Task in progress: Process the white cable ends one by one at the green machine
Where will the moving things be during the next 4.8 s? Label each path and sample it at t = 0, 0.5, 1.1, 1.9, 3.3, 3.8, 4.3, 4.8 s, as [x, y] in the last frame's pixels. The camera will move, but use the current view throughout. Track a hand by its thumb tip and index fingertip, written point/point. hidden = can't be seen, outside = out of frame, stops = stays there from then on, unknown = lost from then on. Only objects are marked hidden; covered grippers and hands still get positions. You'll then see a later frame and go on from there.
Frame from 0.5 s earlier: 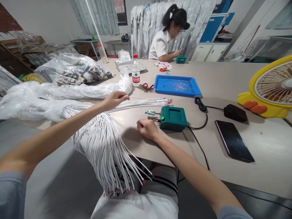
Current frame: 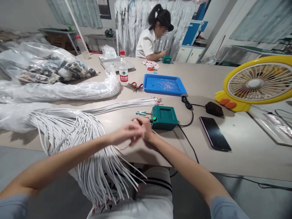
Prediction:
left hand: [143, 134]/[141, 142] [136, 120]/[136, 123] [136, 122]/[132, 124] [136, 123]/[132, 123] [135, 119]/[135, 123] stops
right hand: [134, 120]/[131, 123] [135, 116]/[135, 116] [135, 118]/[134, 112] [139, 116]/[137, 115] [136, 117]/[135, 114] [137, 117]/[137, 115] [136, 115]/[136, 119] [136, 116]/[136, 112]

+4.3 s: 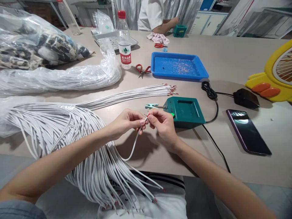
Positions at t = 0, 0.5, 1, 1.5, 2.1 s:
right hand: [148, 115]/[148, 119] [148, 116]/[148, 109] [151, 117]/[151, 119] [146, 116]/[146, 119] [153, 112]/[150, 111]

